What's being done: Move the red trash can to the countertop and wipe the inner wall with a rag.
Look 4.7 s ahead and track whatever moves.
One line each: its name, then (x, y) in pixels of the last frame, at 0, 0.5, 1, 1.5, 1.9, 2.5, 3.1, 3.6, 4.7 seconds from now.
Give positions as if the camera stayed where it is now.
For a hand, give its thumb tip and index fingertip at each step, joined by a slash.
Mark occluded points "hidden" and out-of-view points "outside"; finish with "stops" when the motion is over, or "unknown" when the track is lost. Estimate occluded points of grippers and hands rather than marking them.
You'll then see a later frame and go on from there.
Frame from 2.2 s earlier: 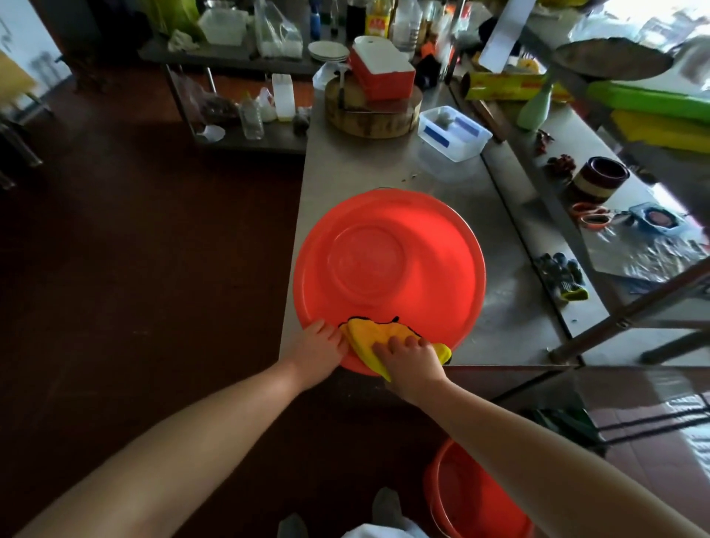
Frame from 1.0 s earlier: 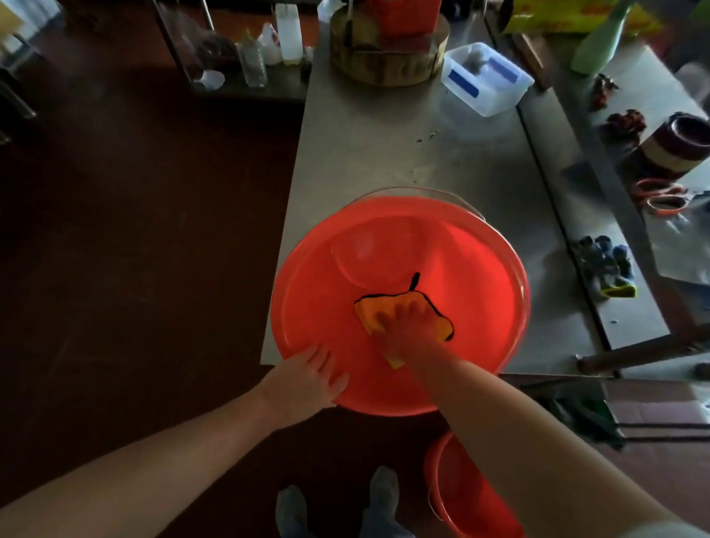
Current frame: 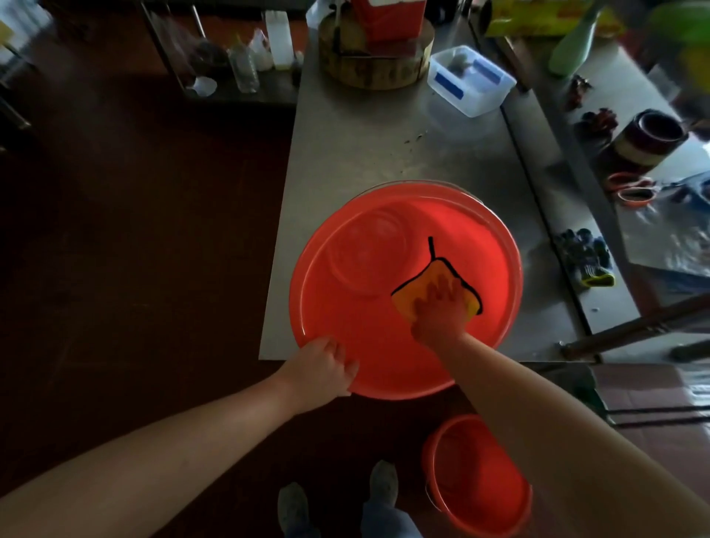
red plastic bucket: (404, 287) (398, 302) (409, 307) (400, 290) (397, 294) (384, 290) (397, 291) (403, 283) (373, 291)
yellow rag with black trim: (436, 295) (409, 351) (395, 364) (434, 342) (395, 334) (385, 315) (395, 352) (395, 305) (419, 354)
left hand: (350, 391)/(351, 350) (324, 396)/(325, 361) (342, 399)/(341, 362) (351, 399)/(339, 365) (340, 398)/(334, 363) (328, 394)/(325, 361) (335, 391)/(339, 355) (328, 386)/(327, 354) (259, 333)/(277, 317)
right hand: (418, 324)/(419, 299) (388, 367)/(394, 343) (363, 375)/(378, 351) (400, 371)/(409, 345) (370, 347)/(377, 328) (360, 334)/(369, 316) (361, 354)/(373, 330) (375, 314)/(375, 315) (418, 399)/(397, 356)

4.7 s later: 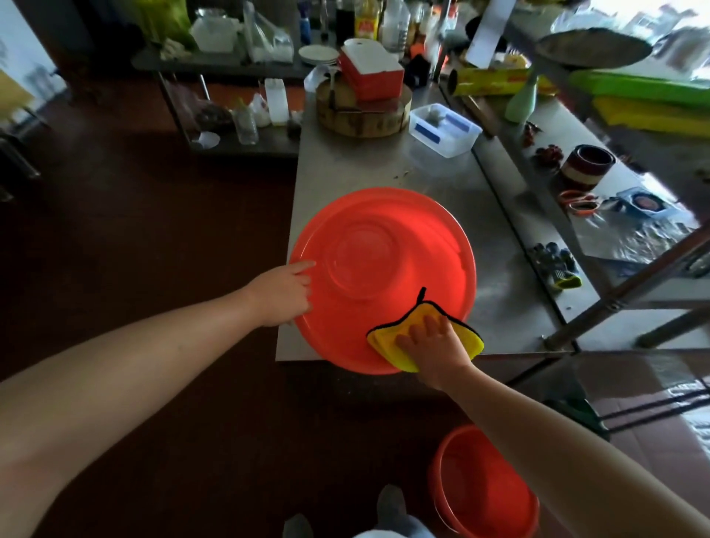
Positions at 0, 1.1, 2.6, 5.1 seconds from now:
red plastic bucket: (382, 280) (406, 281) (423, 296) (403, 284)
yellow rag with black trim: (423, 335) (398, 330) (411, 336) (393, 321)
left hand: (289, 317)/(302, 305) (352, 362)/(348, 341) (363, 371)/(367, 347) (350, 368)/(354, 340)
right hand: (425, 373)/(404, 339) (373, 332)/(383, 323) (392, 346)/(395, 327) (375, 332)/(378, 317)

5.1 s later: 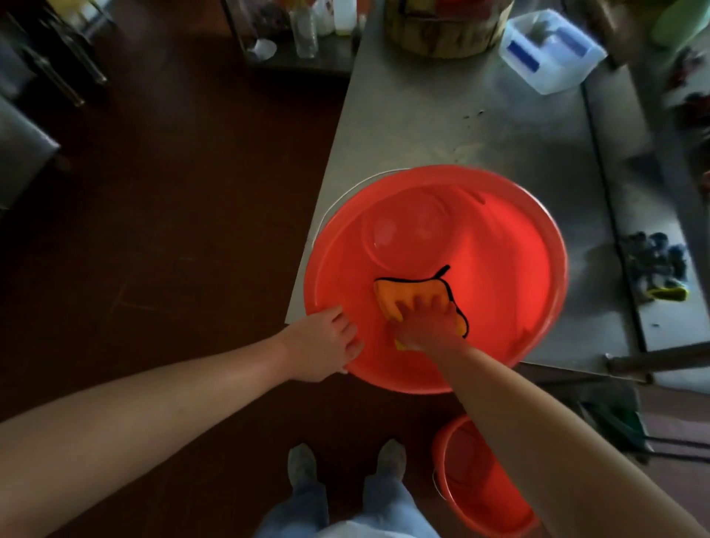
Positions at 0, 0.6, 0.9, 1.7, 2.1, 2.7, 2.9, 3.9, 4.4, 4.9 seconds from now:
red plastic bucket: (434, 275) (434, 285) (432, 293) (435, 279) (429, 273) (446, 257) (445, 260) (451, 282) stops
yellow rag with black trim: (417, 308) (425, 350) (423, 319) (426, 340) (439, 339) (441, 334) (456, 333) (443, 289) (407, 288) (446, 285)
left hand: (348, 365)/(361, 331) (352, 367)/(362, 335) (331, 363)/(346, 341) (328, 343)/(341, 320) (320, 264)/(326, 272) (371, 339)/(373, 311) (345, 310)/(358, 296) (360, 355)/(366, 334) (370, 349)/(382, 325) (364, 359)/(376, 339)
right hand: (391, 319)/(401, 299) (393, 360)/(405, 334) (398, 331)/(406, 309) (395, 359)/(406, 331) (444, 390)/(420, 338) (443, 376)/(426, 326) (469, 374)/(444, 328) (417, 297)/(430, 278) (377, 286)/(392, 273) (425, 299)/(436, 284)

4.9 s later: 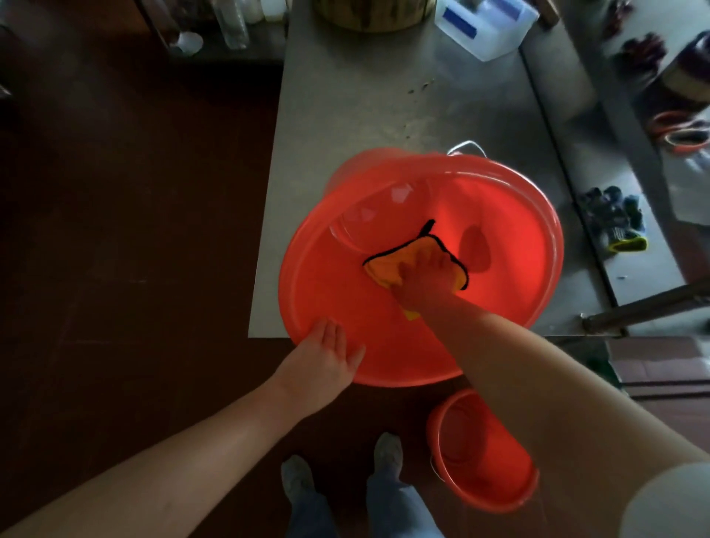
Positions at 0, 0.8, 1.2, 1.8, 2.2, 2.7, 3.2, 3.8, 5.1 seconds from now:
red plastic bucket: (419, 266) (424, 278) (421, 277) (417, 269) (408, 257) (406, 252) (405, 251) (404, 277) (410, 252)
yellow rag with black trim: (416, 270) (414, 318) (442, 317) (420, 338) (399, 287) (395, 287) (417, 329) (413, 294) (413, 336)
left hand: (338, 365)/(349, 341) (346, 362)/(358, 334) (343, 366)/(354, 339) (341, 367)/(337, 343) (337, 364)/(335, 332) (340, 365)/(335, 335) (337, 360)/(326, 330) (289, 355)/(299, 325) (295, 319)/(307, 308)
right hand: (396, 288)/(405, 270) (387, 332)/(396, 305) (418, 339)/(420, 312) (390, 353)/(399, 324) (375, 303)/(384, 287) (372, 302)/(381, 290) (391, 348)/(401, 324) (395, 321)/(401, 306) (419, 390)/(399, 335)

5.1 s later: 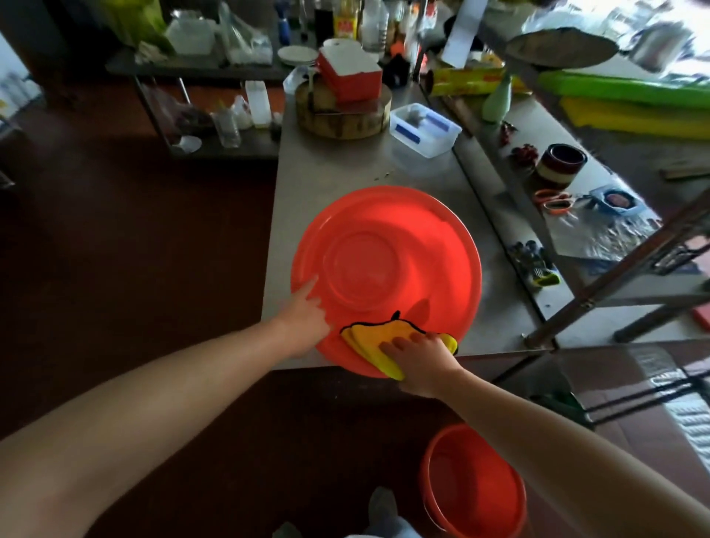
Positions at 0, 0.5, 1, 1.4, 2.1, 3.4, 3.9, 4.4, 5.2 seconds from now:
red plastic bucket: (386, 281) (404, 293) (409, 281) (394, 277) (387, 270) (393, 270) (404, 273) (384, 257) (368, 235)
yellow rag with black trim: (394, 344) (400, 334) (379, 311) (403, 300) (388, 326) (394, 327) (388, 308) (385, 302) (370, 267)
left hand: (306, 333)/(314, 327) (342, 358)/(339, 347) (352, 350)/(348, 341) (347, 360)/(345, 337) (350, 358)/(345, 337) (350, 351)/(343, 331) (354, 359)/(349, 338) (350, 346)/(346, 326) (330, 282)/(323, 268)
right hand: (402, 385)/(383, 346) (386, 349)/(392, 334) (362, 327)/(367, 316) (394, 321)/(397, 312) (377, 340)/(381, 328) (383, 342)/(389, 331) (379, 327)/(379, 317) (384, 312)/(390, 305) (354, 276)/(369, 272)

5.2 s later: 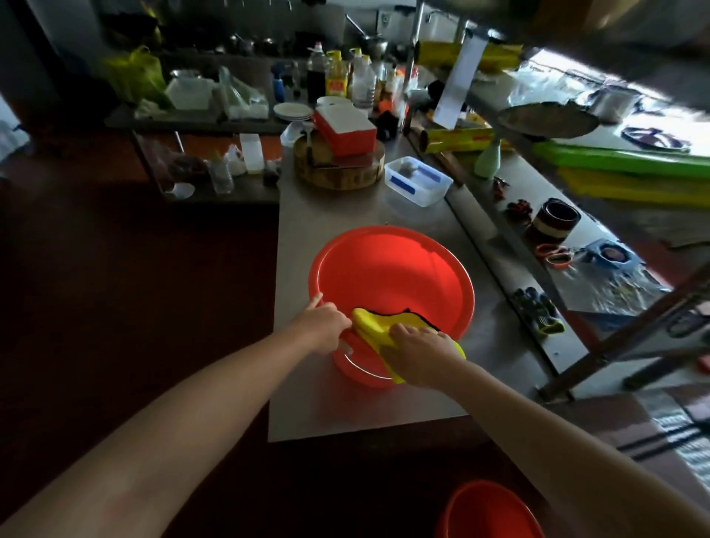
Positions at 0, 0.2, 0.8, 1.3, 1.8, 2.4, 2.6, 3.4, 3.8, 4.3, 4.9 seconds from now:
red plastic bucket: (392, 302) (390, 306) (390, 305) (387, 306) (375, 307) (372, 308) (371, 306) (388, 306) (388, 306) (384, 309) (376, 305)
yellow rag with black trim: (397, 336) (381, 343) (372, 349) (380, 349) (401, 342) (378, 357) (400, 343) (397, 359) (394, 366) (424, 347) (418, 341)
left hand: (354, 350)/(344, 334) (339, 337)/(341, 317) (324, 332)/(333, 315) (343, 351)/(347, 328) (318, 338)/(328, 324) (327, 353)/(336, 349) (312, 338)/(322, 328) (324, 341)/(332, 330) (363, 370)/(358, 344) (315, 340)/(330, 324) (321, 347)/(332, 334)
right hand: (383, 348)/(395, 340) (387, 345)/(382, 330) (371, 376)/(370, 332) (383, 378)/(379, 338) (409, 368)/(405, 331) (384, 384)/(378, 343) (411, 365)/(402, 331) (409, 380)/(400, 338) (389, 394)/(381, 337) (421, 379)/(410, 343) (414, 372)/(408, 338)

